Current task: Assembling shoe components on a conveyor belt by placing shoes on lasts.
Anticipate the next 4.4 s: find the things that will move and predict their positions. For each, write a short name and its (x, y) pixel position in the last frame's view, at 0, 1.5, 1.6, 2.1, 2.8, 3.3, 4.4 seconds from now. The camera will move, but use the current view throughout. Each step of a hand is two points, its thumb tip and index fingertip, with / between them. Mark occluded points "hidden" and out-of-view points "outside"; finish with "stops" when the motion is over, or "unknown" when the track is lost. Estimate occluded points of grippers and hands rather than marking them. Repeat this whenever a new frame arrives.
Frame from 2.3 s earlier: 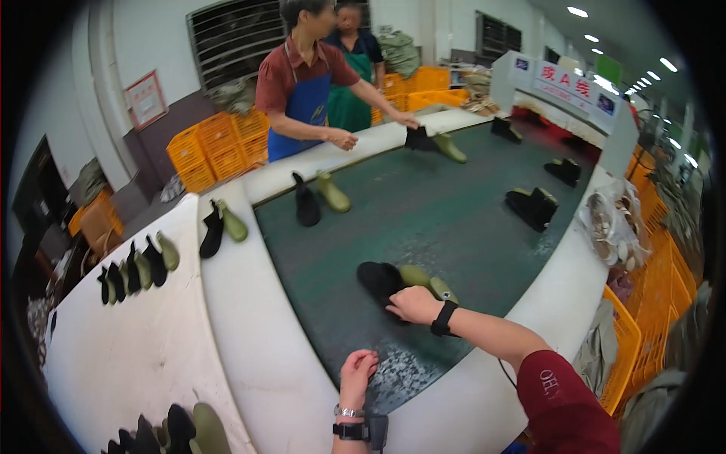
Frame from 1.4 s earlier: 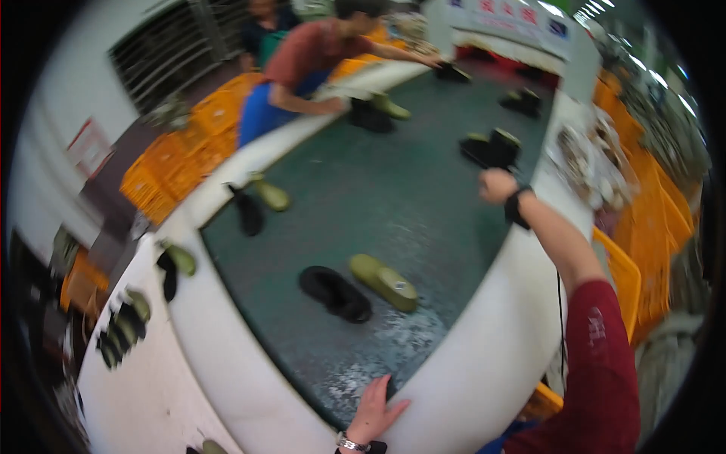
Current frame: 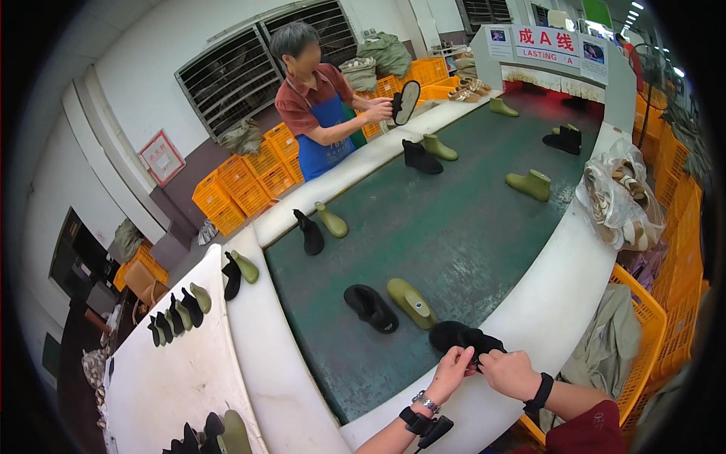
black shoe upper: (465, 343) (459, 347) (461, 346) (495, 323) (538, 187) stops
left hand: (470, 347)/(471, 357) (472, 365)/(475, 371) (477, 367)/(473, 371) (484, 374)/(476, 354) (485, 403)/(488, 359) (484, 394)/(484, 350) (251, 431)/(226, 419)
right hand: (488, 368)/(491, 367) (482, 373)/(483, 360) (486, 369)/(487, 357) (521, 322)/(518, 310) (548, 218)/(545, 196) (546, 314)/(538, 295) (564, 279)/(565, 266)

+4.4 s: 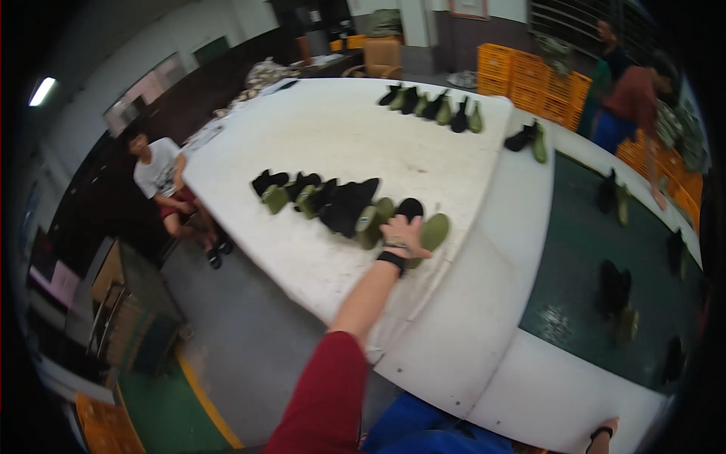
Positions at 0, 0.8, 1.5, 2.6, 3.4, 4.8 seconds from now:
black shoe upper: (407, 218) (478, 319) (483, 334) (474, 349) (567, 404) (600, 414)
green shoe last: (430, 236) (505, 344) (517, 348) stops
left hand: (432, 248)/(418, 215) (487, 339)/(491, 325) (500, 345)/(485, 342) (491, 392)/(486, 389) (466, 384)/(454, 388) (473, 385)/(463, 378)
right hand: (614, 421)/(623, 416) (606, 406)/(612, 396) (497, 384)/(502, 365) (498, 389)/(502, 378) (501, 378)/(496, 385) (496, 400)/(499, 395)

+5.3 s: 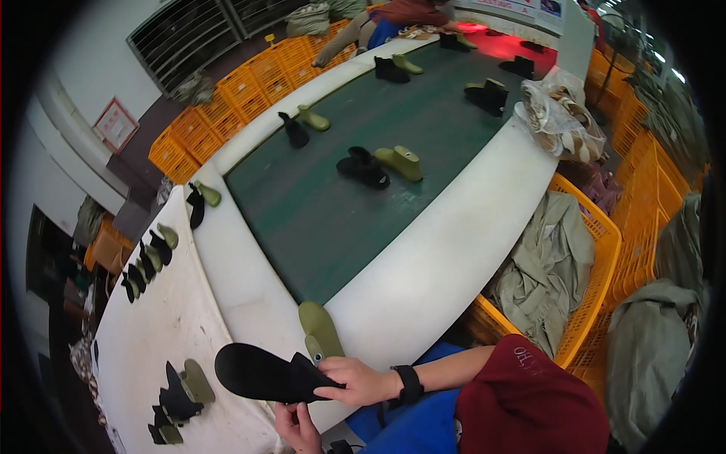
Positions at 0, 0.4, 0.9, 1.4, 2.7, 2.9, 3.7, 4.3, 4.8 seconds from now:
black shoe upper: (276, 376) (335, 277) (379, 292) (382, 286) (312, 367) stops
left hand: (301, 408)/(298, 405) (289, 409)/(280, 402) (341, 359)/(305, 334) (358, 354)/(315, 331) (343, 386)/(290, 367) (347, 380)/(298, 361) unknown
right hand: (319, 392)/(326, 386) (370, 287)/(373, 287) (399, 301)/(399, 283) (402, 307)/(402, 277) (327, 367)/(316, 352) (334, 345)/(323, 334) (332, 347)/(321, 337) (336, 345)/(321, 335) (342, 347)/(325, 337)

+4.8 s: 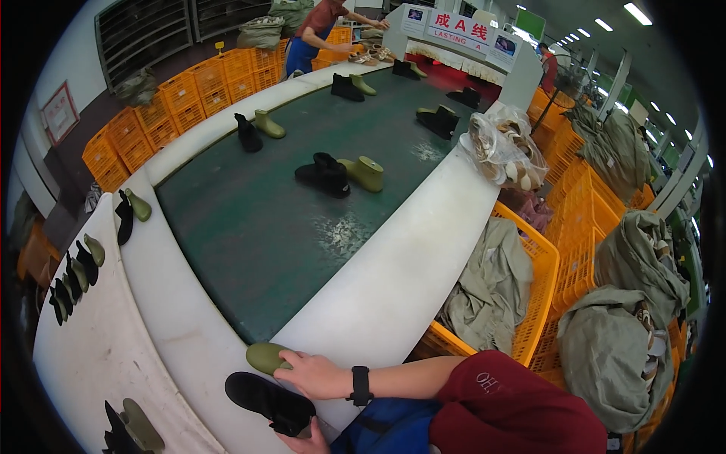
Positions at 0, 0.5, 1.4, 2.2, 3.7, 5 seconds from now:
black shoe upper: (270, 403) (265, 393) (265, 392) (293, 378) (247, 270) (233, 271)
green shoe last: (272, 360) (274, 361) (272, 360) (288, 350) (254, 250) (262, 252)
left hand: (313, 417)/(273, 420) (315, 409)/(277, 407) (318, 406)/(277, 408) outside outside outside
right hand: (298, 382)/(278, 374) (284, 399)/(274, 381) (292, 398)/(278, 383) (323, 368)/(297, 351) (260, 258)/(261, 248) (265, 258)/(266, 246)

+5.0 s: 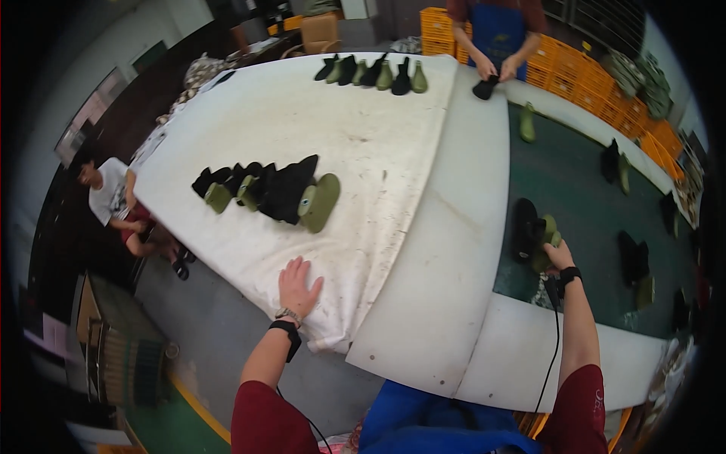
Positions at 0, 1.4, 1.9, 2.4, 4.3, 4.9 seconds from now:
black shoe upper: (288, 190) (289, 185) (414, 221) (454, 241) (478, 332) (482, 327)
green shoe last: (320, 202) (320, 202) (441, 240) (467, 240) (494, 305) (488, 302)
green shoe last: hidden (278, 204) (391, 230) (409, 225) (405, 231) (405, 231)
left hand: (320, 281)/(307, 263) (290, 205)/(279, 198) (397, 239)/(378, 229) (434, 260)/(437, 232) (430, 329)/(425, 337) (459, 357)/(442, 308)
right hand: (546, 246)/(550, 240) (410, 270)/(414, 243) (430, 239)/(443, 215) (450, 255)/(474, 233) (465, 343)/(475, 337) (475, 298)/(482, 279)

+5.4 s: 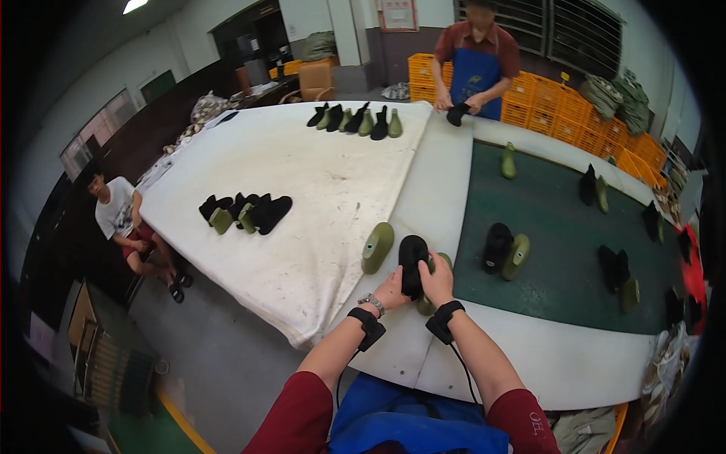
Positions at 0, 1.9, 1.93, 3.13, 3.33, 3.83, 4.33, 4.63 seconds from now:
left hand: (411, 301)/(400, 266) (418, 385)/(451, 367) (418, 385)/(451, 367) (430, 385)/(451, 369) stops
right hand: (424, 263)/(434, 252) (470, 408)/(494, 382) (469, 408)/(493, 382) (484, 396)/(493, 373) stops

